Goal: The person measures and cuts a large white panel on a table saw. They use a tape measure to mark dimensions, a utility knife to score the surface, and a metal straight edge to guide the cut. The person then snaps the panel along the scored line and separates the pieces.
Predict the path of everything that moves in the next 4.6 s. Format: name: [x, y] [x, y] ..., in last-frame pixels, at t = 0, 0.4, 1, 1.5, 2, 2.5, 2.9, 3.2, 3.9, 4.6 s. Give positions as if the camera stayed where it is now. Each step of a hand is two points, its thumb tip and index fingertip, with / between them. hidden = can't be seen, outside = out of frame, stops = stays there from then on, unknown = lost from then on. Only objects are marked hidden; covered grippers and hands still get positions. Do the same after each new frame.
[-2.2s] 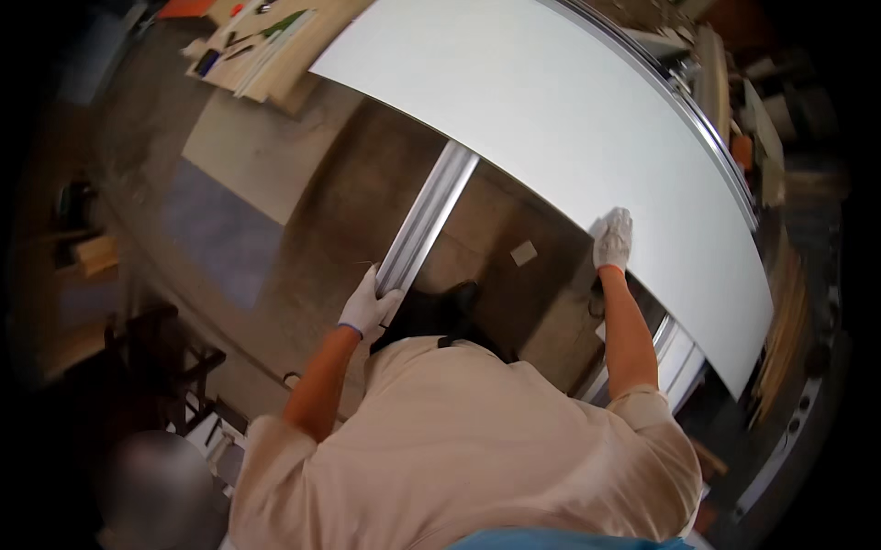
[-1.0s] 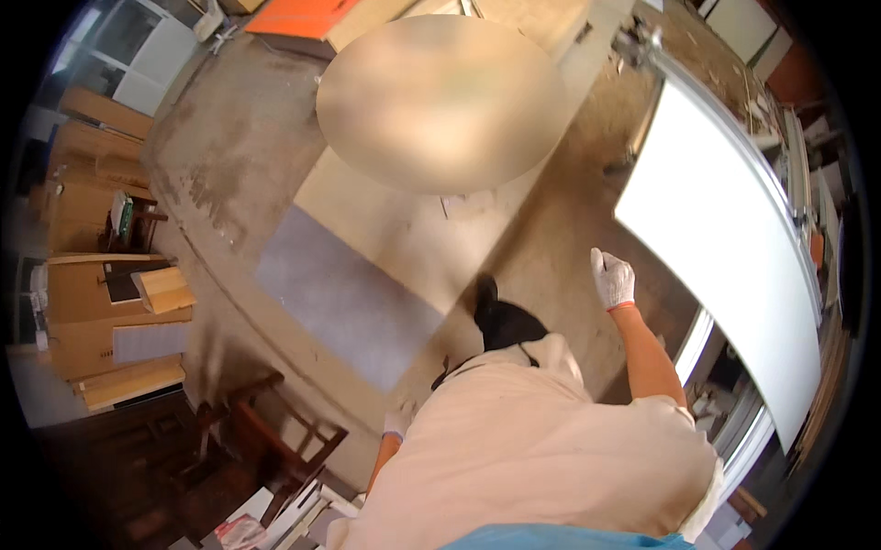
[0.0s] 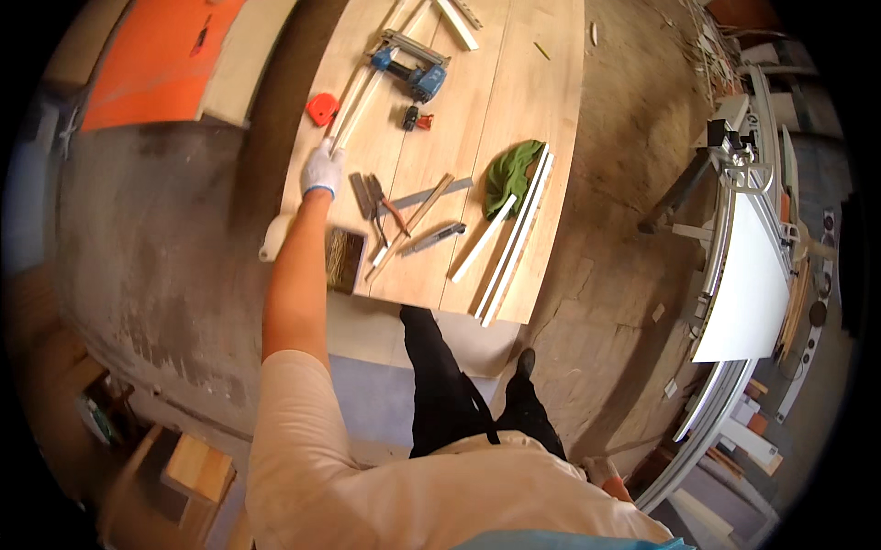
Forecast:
red tape measure: [322, 107] [323, 101] [522, 331] [673, 510] [686, 505] [709, 483] [733, 466] [756, 442] [773, 372] [783, 285]
left hand: [341, 149]/[330, 139] [322, 103]/[317, 92] [480, 288]/[478, 280] [652, 475]/[654, 464] [666, 488]/[667, 471] [691, 477]/[691, 464] [713, 451]/[710, 443] [729, 418]/[724, 414] [766, 356]/[762, 355] [778, 275]/[777, 274]
right hand: [582, 467]/[581, 467] [556, 484]/[557, 478] [562, 429]/[549, 423] [653, 483]/[646, 474] [668, 485]/[663, 477] [689, 468]/[686, 466] [723, 451]/[718, 452] [735, 454]/[733, 454] [758, 391]/[754, 388] [755, 373]/[758, 372]

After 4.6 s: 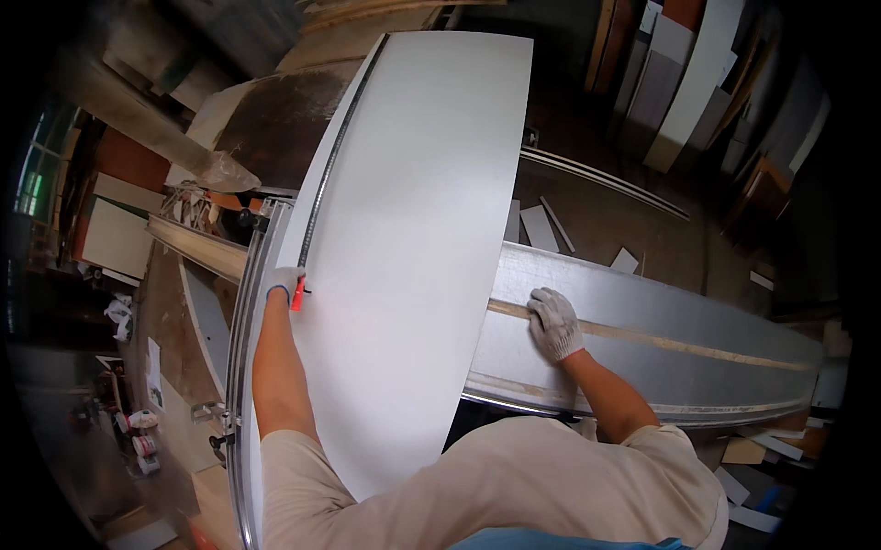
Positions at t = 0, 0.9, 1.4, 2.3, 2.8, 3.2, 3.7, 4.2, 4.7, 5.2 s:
red tape measure: [297, 293] [287, 295] [285, 298] [278, 301] stops
left hand: [304, 271]/[303, 278] [272, 269]/[272, 276] [275, 274]/[272, 283] [274, 275]/[274, 288] [274, 277]/[272, 290] stops
right hand: [537, 314]/[535, 306] [536, 313]/[529, 304] [513, 201]/[518, 211] [495, 174]/[499, 184] [495, 174]/[498, 181] [495, 170]/[498, 182] [495, 169]/[497, 182] [493, 172]/[495, 182] stops

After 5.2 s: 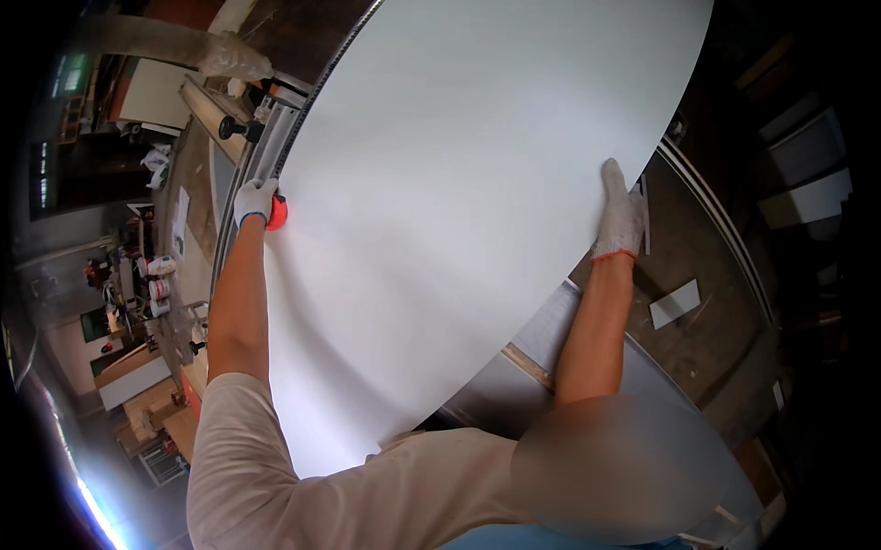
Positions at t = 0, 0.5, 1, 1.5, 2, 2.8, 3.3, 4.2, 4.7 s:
large white panel: [406, 241] [402, 243] [402, 242] [326, 361] stops
red tape measure: [277, 212] [275, 214] [276, 213] [289, 223] [439, 347] [581, 471] [653, 486] hidden hidden
left hand: [273, 183]/[269, 191] [274, 184]/[269, 191] [274, 183]/[268, 193] [284, 197]/[279, 200] [438, 319]/[443, 318] [552, 427]/[550, 421] [436, 434]/[446, 432] [381, 441]/[386, 423] [466, 424]/[470, 411]
right hand: [611, 158]/[606, 172] [611, 159]/[604, 172] [612, 159]/[605, 169] [619, 171]/[615, 177] [571, 385]/[574, 354] [580, 465]/[596, 441] [646, 482]/[674, 466] [606, 451]/[614, 434] [441, 361]/[438, 335]

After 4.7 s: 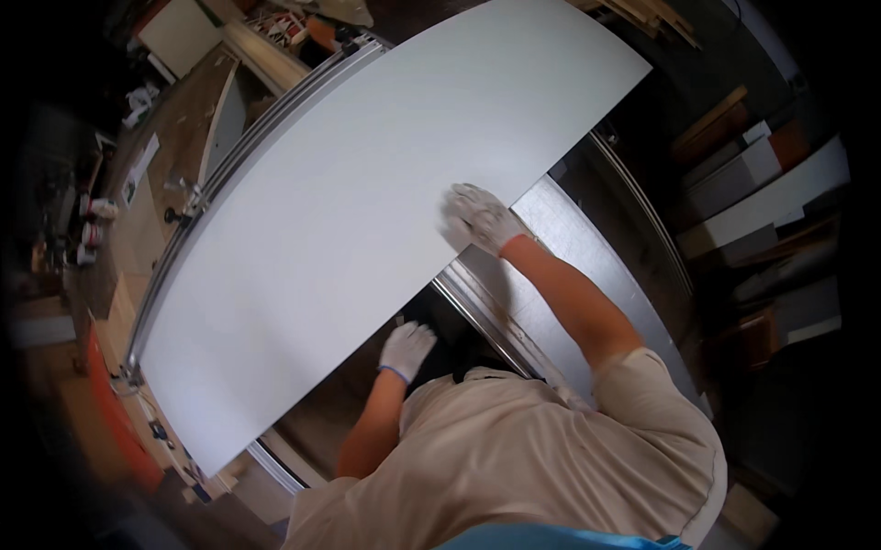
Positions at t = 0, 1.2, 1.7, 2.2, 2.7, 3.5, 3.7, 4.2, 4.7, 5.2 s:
large white panel: [344, 213] [363, 200] [365, 201] [327, 211] [330, 230] [317, 233] [333, 220] [359, 205] stops
short white panel piece: hidden hidden hidden hidden hidden [605, 114] [605, 114] [605, 114] [600, 118] [522, 52]
aluminium sliding saw table: [578, 296] [575, 288] [573, 289] [562, 289] [566, 303] [577, 306] [590, 305] [545, 295] stops
left hand: [440, 334]/[438, 333] [419, 278]/[438, 279] [417, 277]/[433, 278] [431, 274]/[450, 279] [427, 271]/[442, 275] [419, 269]/[432, 264] [424, 260]/[444, 259] [427, 223]/[430, 227] [510, 128]/[500, 114] [423, 51]/[411, 39]
right hand: [456, 217]/[455, 199] [442, 207]/[442, 197] [439, 206]/[440, 200] [446, 207]/[443, 193] [443, 208]/[441, 192] [434, 218]/[435, 198] [453, 237]/[453, 220] [614, 139]/[616, 149] [654, 205]/[659, 219] [592, 103]/[598, 121]

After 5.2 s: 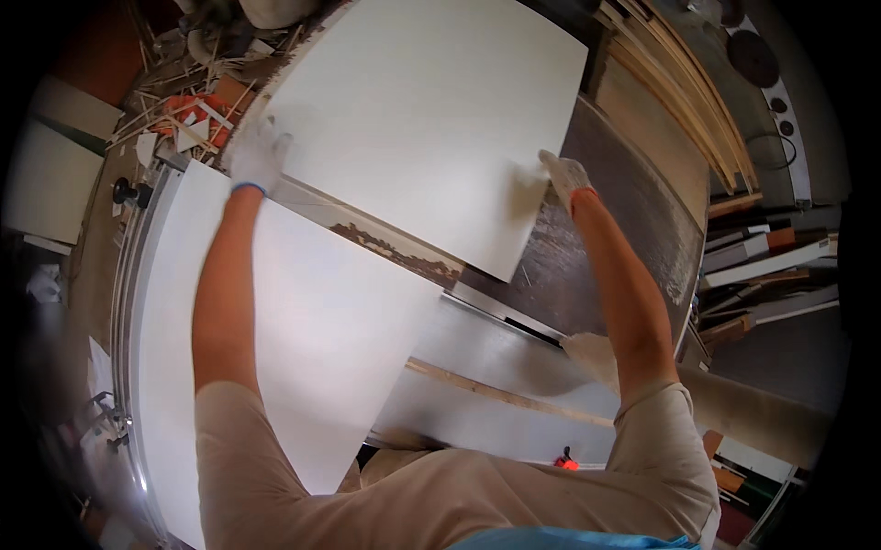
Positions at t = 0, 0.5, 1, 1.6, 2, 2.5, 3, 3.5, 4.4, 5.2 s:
large white panel: [282, 378] [282, 378] [282, 378] [282, 378] [282, 378] [282, 378] [282, 378] [221, 531] [252, 533] [228, 530]
short white panel piece: [427, 117] [393, 83] [407, 70] [485, 379] [463, 540] [364, 529] [305, 544] [257, 486] [292, 482] [315, 493]
aluminium sliding saw table: [523, 399] [523, 399] [523, 399] [523, 399] [523, 399] [523, 399] [523, 399] [526, 394] [571, 373] [531, 338]
left hand: [287, 137]/[268, 121] [242, 113]/[213, 111] [188, 109]/[214, 98] [281, 358]/[285, 330] outside/[306, 523] [252, 522]/[243, 501] [228, 506]/[224, 492] outside/[270, 530] [292, 547]/[292, 532] [403, 549]/[394, 545]
right hand: [540, 153]/[549, 169] [477, 167]/[495, 170] [518, 167]/[506, 190] [527, 353]/[490, 345] [549, 365]/[509, 354] [435, 455]/[417, 440] [365, 506]/[374, 490] [340, 449]/[328, 441] [348, 461]/[347, 451] [581, 476]/[583, 466]

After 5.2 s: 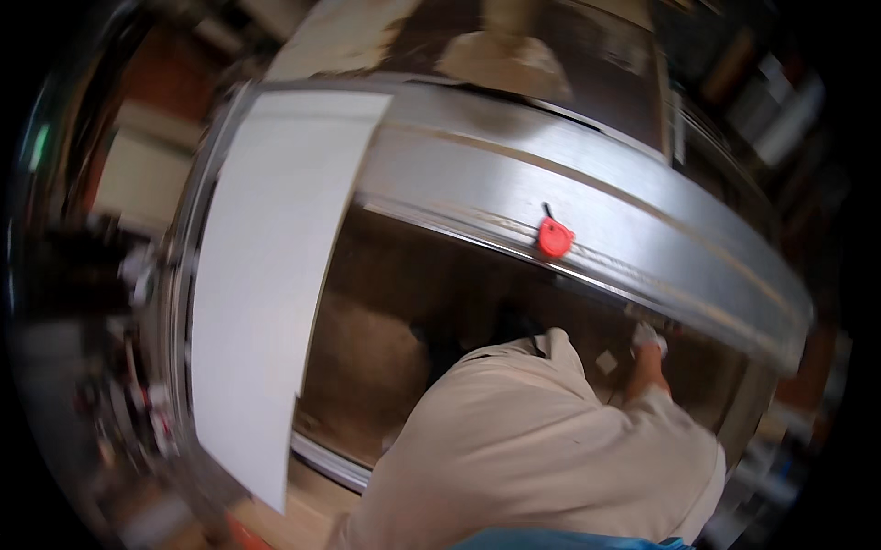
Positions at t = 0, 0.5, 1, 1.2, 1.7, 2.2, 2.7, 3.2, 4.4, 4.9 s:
short white panel piece: [268, 227] [268, 227] [277, 241] [279, 234] [276, 240] [280, 237] [285, 231] [276, 244] [286, 247] [290, 267]
red tape measure: [555, 238] [555, 238] [555, 238] [555, 238] [555, 238] [555, 238] [555, 238] [555, 238] [481, 172] [461, 173]
aluminium sliding saw table: [530, 179] [530, 179] [600, 220] [596, 219] [578, 213] [552, 205] [531, 183] [520, 173] [230, 240] [230, 240]
left hand: [414, 426]/[408, 424] [450, 409]/[453, 407] [536, 452]/[533, 454] [517, 425]/[518, 428] [468, 396]/[471, 402] [424, 370]/[429, 375] [395, 374]/[401, 376] [407, 392]/[413, 394] [311, 399]/[321, 387] [332, 421]/[340, 409]
right hand: [636, 340]/[638, 330] [687, 333]/[691, 326] [696, 336]/[700, 336] [699, 338]/[703, 340] [710, 346]/[714, 350] [700, 336]/[704, 341] [645, 293]/[648, 299] [642, 278]/[644, 285] [481, 179]/[488, 154] [366, 224]/[368, 233]

